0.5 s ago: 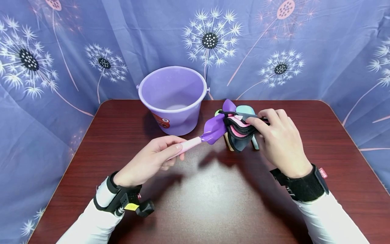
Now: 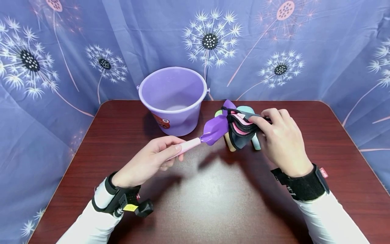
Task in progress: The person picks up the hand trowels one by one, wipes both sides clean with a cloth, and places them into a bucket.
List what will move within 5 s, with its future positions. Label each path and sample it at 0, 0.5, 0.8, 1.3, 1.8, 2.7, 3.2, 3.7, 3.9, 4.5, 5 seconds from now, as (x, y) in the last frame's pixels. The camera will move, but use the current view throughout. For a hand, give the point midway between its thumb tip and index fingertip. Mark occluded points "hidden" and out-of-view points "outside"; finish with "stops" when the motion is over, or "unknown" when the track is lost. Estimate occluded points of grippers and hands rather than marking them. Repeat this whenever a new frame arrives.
purple trowel with pink handle: (202, 139) (196, 131) (183, 110) (169, 88) (168, 93) (169, 105) (167, 107) stops
dark gray and pink cloth: (243, 129) (243, 127) (243, 128) (242, 129) (242, 124) (243, 126) (242, 127) (243, 125) (246, 122) (253, 115) (254, 115)
left hand: (186, 150) (180, 141) (171, 122) (166, 93) (162, 91) (168, 105) (167, 109) (168, 92) (175, 84) (215, 128) (224, 132)
right hand: (259, 122) (260, 123) (259, 123) (259, 124) (257, 127) (257, 131) (261, 133) (262, 131) (264, 129) (272, 123) (272, 122)

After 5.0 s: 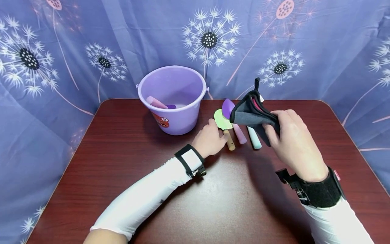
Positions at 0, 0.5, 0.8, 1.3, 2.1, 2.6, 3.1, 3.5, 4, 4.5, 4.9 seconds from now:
dark gray and pink cloth: (253, 114) (253, 114) (252, 114) (251, 115) (248, 118) (243, 121) (233, 129) (222, 136) (214, 144) (216, 140) (224, 133)
green trowel with wooden handle: (225, 129) (225, 128) (221, 128) (210, 132) (202, 135) (198, 136) (193, 138) (196, 142) (199, 146) (199, 146) (196, 142)
left hand: (223, 131) (226, 130) (221, 129) (210, 138) (197, 142) (189, 144) (183, 145) (185, 148) (187, 153) (186, 153) (184, 149)
right hand: (271, 121) (271, 122) (270, 122) (269, 122) (266, 124) (261, 126) (253, 127) (242, 130) (230, 136) (233, 133) (241, 129)

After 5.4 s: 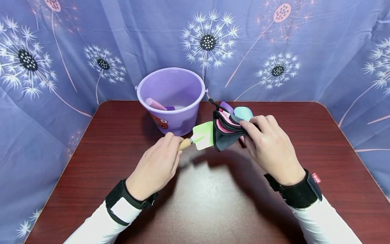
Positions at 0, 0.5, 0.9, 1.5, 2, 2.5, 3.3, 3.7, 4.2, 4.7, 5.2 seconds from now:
dark gray and pink cloth: (230, 130) (227, 131) (221, 136) (216, 140) (213, 144) (220, 140) (230, 131) (231, 130) (223, 136) (217, 143) (211, 147)
right hand: (247, 128) (244, 131) (237, 133) (233, 136) (229, 138) (236, 133) (247, 128) (248, 131) (239, 136) (232, 143) (228, 144)

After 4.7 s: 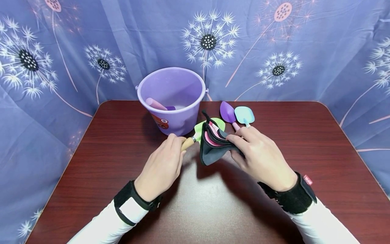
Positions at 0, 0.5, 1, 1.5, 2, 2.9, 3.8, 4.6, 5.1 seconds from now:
dark gray and pink cloth: (217, 143) (211, 147) (213, 148) (221, 143) (226, 139) (229, 139) (220, 149) (216, 153) (222, 146)
green trowel with wooden handle: (196, 138) (197, 137) (195, 135) (193, 135) (193, 135) (195, 136) (202, 146) stops
left hand: (187, 146) (187, 146) (185, 145) (185, 144) (184, 144) (186, 146) (191, 155) stops
right hand: (232, 143) (228, 144) (230, 142) (237, 138) (239, 136) (245, 138) (236, 146) (232, 146) (240, 139)

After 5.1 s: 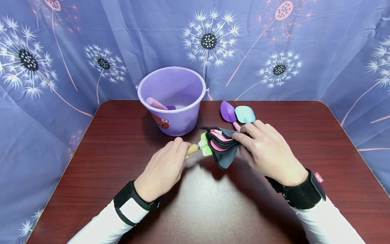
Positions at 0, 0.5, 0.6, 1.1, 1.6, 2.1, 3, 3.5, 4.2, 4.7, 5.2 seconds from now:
dark gray and pink cloth: (223, 146) (229, 140) (230, 139) (234, 136) (230, 139) (222, 146) (216, 155) (216, 157) (223, 148) (230, 140) (235, 136)
green trowel with wooden handle: (201, 146) (199, 143) (198, 142) (197, 139) (196, 136) (197, 136) (198, 138) (202, 143) (205, 148) (202, 146) (199, 141)
left hand: (191, 153) (189, 150) (188, 150) (185, 148) (186, 146) (187, 146) (189, 147) (191, 150) (194, 156) (191, 153) (187, 149)
right hand: (241, 139) (243, 135) (245, 134) (249, 133) (244, 138) (236, 144) (230, 152) (230, 151) (239, 141) (245, 135) (252, 131)

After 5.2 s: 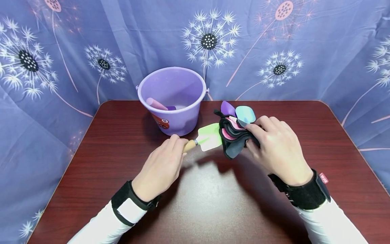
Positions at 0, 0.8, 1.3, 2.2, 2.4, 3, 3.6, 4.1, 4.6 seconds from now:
dark gray and pink cloth: (235, 136) (235, 135) (229, 138) (218, 145) (219, 145) (232, 133) (235, 128) (228, 134) (218, 142)
green trowel with wooden handle: (199, 141) (194, 134) (195, 137) (202, 145) (204, 147) (203, 145) (201, 142) stops
left hand: (187, 149) (185, 144) (188, 148) (192, 159) (193, 159) (193, 156) (191, 153) stops
right hand: (252, 132) (250, 133) (245, 136) (234, 142) (236, 139) (249, 129) (252, 128) (245, 131) (236, 138)

